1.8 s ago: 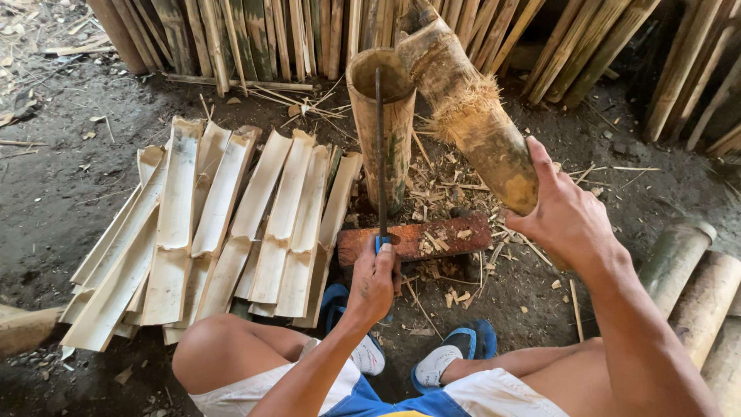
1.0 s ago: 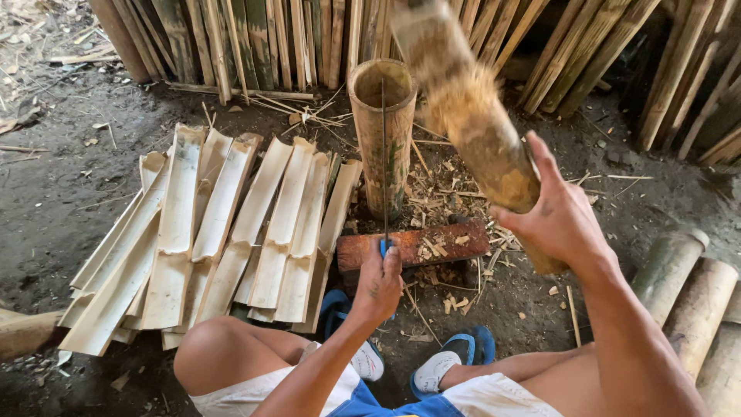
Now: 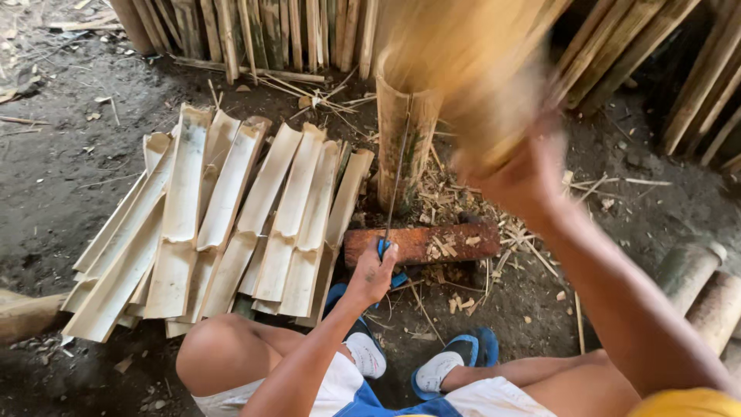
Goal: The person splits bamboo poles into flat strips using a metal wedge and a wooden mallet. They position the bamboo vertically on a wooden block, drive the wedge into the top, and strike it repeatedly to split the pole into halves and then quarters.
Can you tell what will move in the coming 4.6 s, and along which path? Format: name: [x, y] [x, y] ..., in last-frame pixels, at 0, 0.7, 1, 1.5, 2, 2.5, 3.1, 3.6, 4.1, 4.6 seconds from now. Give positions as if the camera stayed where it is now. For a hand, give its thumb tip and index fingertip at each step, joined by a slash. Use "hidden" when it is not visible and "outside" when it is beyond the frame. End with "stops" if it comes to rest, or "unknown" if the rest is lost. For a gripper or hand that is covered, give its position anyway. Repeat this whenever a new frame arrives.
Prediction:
machete with blue handle: [394, 197] [391, 214] [388, 218] [382, 210] [382, 212] [380, 219] [376, 225] [381, 249] stops
frayed bamboo mallet: [475, 64] [564, 81] [416, 164] [541, 72] [415, 110] [387, 175] [398, 183] [410, 227] [449, 277] [452, 302]
bamboo section: [405, 133] [405, 133] [405, 133] [405, 133] [405, 133] [405, 133] [405, 133] [405, 133] [405, 133] [430, 96]
left hand: [395, 247]/[388, 253] [387, 239]/[373, 226] [382, 248]/[371, 240] [374, 250]/[363, 253] [374, 253]/[370, 253] [377, 256]/[373, 254] [377, 261]/[374, 256] [376, 276]/[369, 275] [376, 272]/[365, 251] [415, 131]/[376, 90]
right hand: [467, 146]/[481, 108] [517, 151]/[582, 89] [453, 235]/[468, 188] [490, 118]/[574, 56] [438, 207]/[471, 145] [419, 240]/[438, 193] [428, 255]/[449, 210] [441, 280]/[455, 236] [477, 321]/[490, 283] [421, 117]/[430, 74]

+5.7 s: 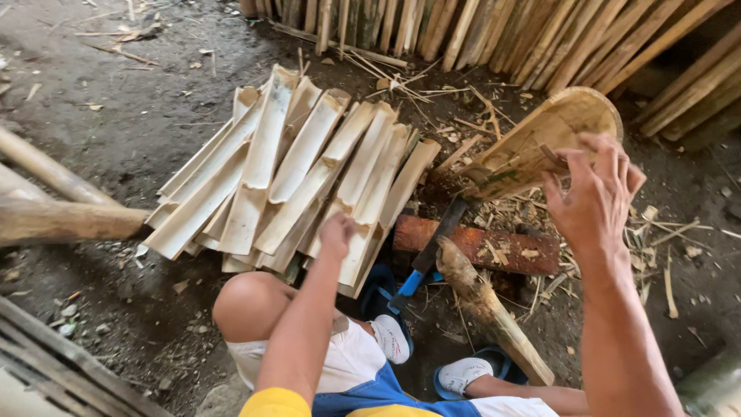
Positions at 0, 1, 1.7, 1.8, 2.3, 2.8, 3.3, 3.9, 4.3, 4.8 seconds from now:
machete with blue handle: [432, 249] [447, 192] [574, 248] [581, 246] [587, 254] [585, 251] [592, 244] [612, 230] [616, 230] [533, 227]
frayed bamboo mallet: [489, 307] [489, 307] [489, 307] [489, 307] [489, 307] [489, 307] [483, 313] outside outside outside
bamboo section: [544, 145] [575, 184] [632, 186] [637, 184] [644, 186] [647, 176] stops
left hand: [339, 210]/[342, 209] [440, 251]/[435, 242] [536, 315]/[538, 299] [540, 315]/[542, 300] [551, 317]/[547, 299] [547, 314]/[545, 299] [552, 311]/[546, 297] [571, 297]/[559, 286] [577, 299]/[566, 281] [519, 251]/[510, 238]
right hand: [546, 181]/[565, 158] [561, 186]/[582, 166] outside outside [722, 170]/[733, 139] outside [514, 370]/[531, 331] [732, 410]/outside outside outside

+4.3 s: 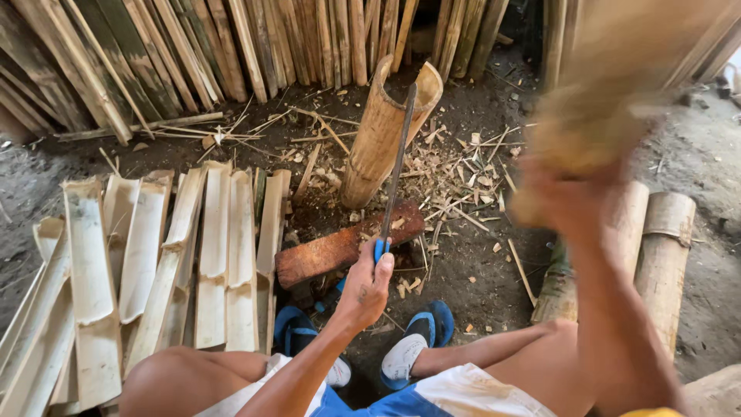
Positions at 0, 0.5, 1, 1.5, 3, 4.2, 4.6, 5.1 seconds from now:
machete with blue handle: [395, 183] [356, 210] [350, 218] [344, 231] [348, 242] [349, 249] [348, 263] [368, 264]
frayed bamboo mallet: [591, 98] [541, 77] [374, 142] [541, 77] [378, 143] [363, 168] [446, 203] [444, 242]
left hand: [388, 255]/[385, 243] [350, 237]/[344, 229] [342, 252]/[334, 258] [340, 251]/[326, 239] [342, 265]/[335, 261] [342, 274]/[336, 271] [349, 284]/[336, 276] [372, 283]/[366, 283]
right hand: [502, 195]/[537, 145] [518, 154]/[586, 90] [404, 226]/[428, 172] [476, 157]/[529, 100] [397, 234]/[412, 188] [395, 253]/[416, 207] [418, 271]/[447, 252] [405, 284]/[431, 283]

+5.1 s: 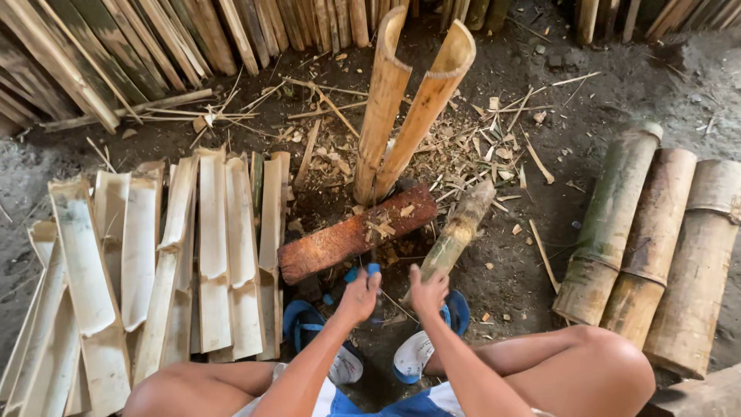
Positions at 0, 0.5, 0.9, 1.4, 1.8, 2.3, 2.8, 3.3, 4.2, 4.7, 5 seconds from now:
machete with blue handle: [374, 249] [381, 249] [381, 249] [381, 249] [381, 249] [381, 249] [381, 249] [381, 249] [346, 237] [318, 219] [269, 218]
frayed bamboo mallet: [457, 232] [447, 264] stops
bamboo section: [403, 110] [471, 144] [431, 174] [417, 188] [426, 180] [390, 184] [329, 167] [345, 163] [350, 137] [323, 158] [304, 175]
wide bamboo half: [428, 104] [501, 136] [448, 159] [415, 173] [437, 170] [421, 187] [490, 176] [450, 183] stops
left hand: [378, 273]/[372, 272] [475, 180]/[458, 100] [398, 236]/[393, 190] [389, 223]/[384, 213] [499, 239]/[506, 175] [405, 200]/[389, 179] [353, 164]/[317, 156] [362, 183]/[320, 158] [350, 284]/[343, 292] [327, 313]/[335, 288] [291, 311]/[304, 284]
right hand: [414, 268]/[442, 266] [374, 262]/[392, 251] [556, 214]/[573, 220] [522, 204]/[537, 208] [538, 195]/[529, 191] [502, 220]/[506, 214] [498, 244]/[487, 246] [365, 166]/[360, 142] [377, 117]/[373, 107] [332, 129]/[337, 128] [314, 140]/[314, 134]

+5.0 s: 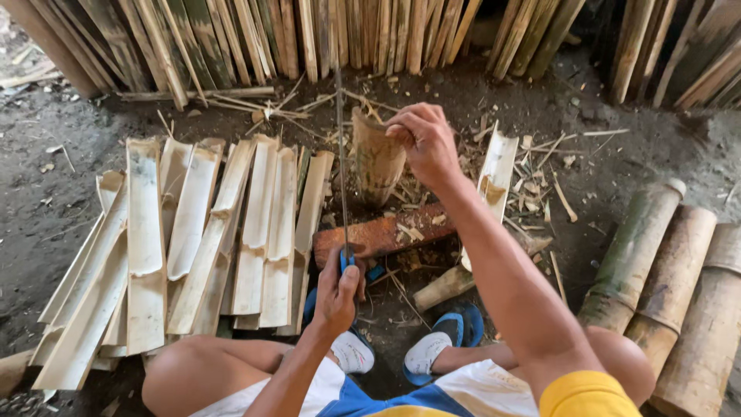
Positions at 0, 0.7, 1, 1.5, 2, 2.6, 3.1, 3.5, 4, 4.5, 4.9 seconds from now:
machete with blue handle: [344, 185] [387, 192] [385, 191] [383, 188] [381, 177] [394, 169] [393, 168] [385, 164] [362, 203] [359, 201] [366, 224]
frayed bamboo mallet: [461, 278] [461, 278] [461, 278] [461, 278] [480, 271] [567, 206] [505, 18] outside [367, 134] [356, 145] [399, 59]
bamboo section: [377, 156] [372, 144] [373, 143] [376, 128] stops
left hand: [353, 264]/[360, 249] [385, 270]/[391, 260] [382, 267]/[390, 258] [378, 264]/[389, 257] [379, 256]/[390, 253] [392, 247]/[401, 242] [395, 240]/[401, 242] [384, 227]/[387, 228] [361, 234]/[354, 236] [358, 236]/[354, 233] [366, 244]/[358, 246]
right hand: [390, 129]/[390, 125] [399, 98]/[384, 97] [397, 98]/[386, 93] [479, 128]/[485, 113] [439, 269]/[462, 291] [501, 246]/[525, 238] [478, 139]/[531, 62] [486, 110]/[539, 2] [413, 214]/[425, 151] [409, 211]/[407, 157] [412, 161]/[442, 93]

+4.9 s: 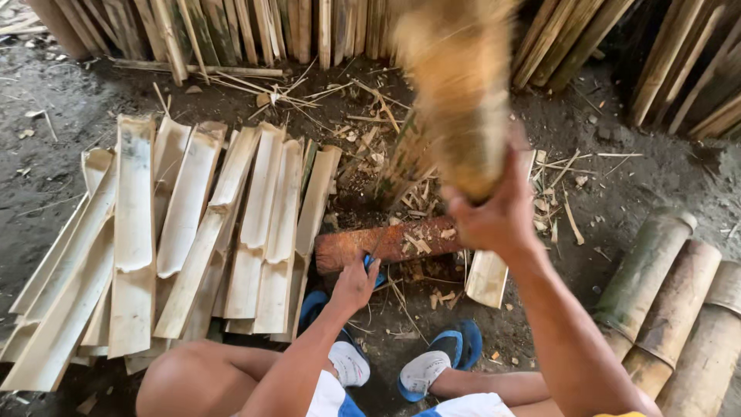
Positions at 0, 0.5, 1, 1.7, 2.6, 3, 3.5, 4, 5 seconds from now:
machete with blue handle: [380, 241] [369, 260] [377, 267] [394, 282] stops
frayed bamboo mallet: [461, 87] [401, 234] [479, 249] [483, 285] stops
bamboo section: [408, 156] [408, 156] [408, 156] [408, 156] [493, 152] [379, 178] [217, 236] [221, 220] hidden
wide bamboo half: [496, 237] [496, 237] [496, 237] [496, 237] [496, 237] [496, 237] [496, 237] [496, 237] [612, 239]
narrow bamboo strip: hidden hidden [476, 158] [476, 158] [460, 137] [331, 166] [176, 220] [190, 217] hidden
left hand: [377, 261]/[366, 260] [366, 292]/[354, 290] [375, 314]/[359, 302] [431, 222]/[427, 215] [429, 199]/[424, 211] [321, 231]/[287, 212] [165, 292]/[101, 272] [381, 273]/[377, 255] [453, 317]/[447, 283]
right hand: [449, 193]/[494, 124] [426, 305]/[444, 262] [446, 290]/[474, 280] [489, 226]/[501, 215] [482, 185]/[486, 186] [367, 212]/[368, 214] [197, 269]/[205, 270] [432, 245]/[427, 243] [591, 306]/[589, 306]

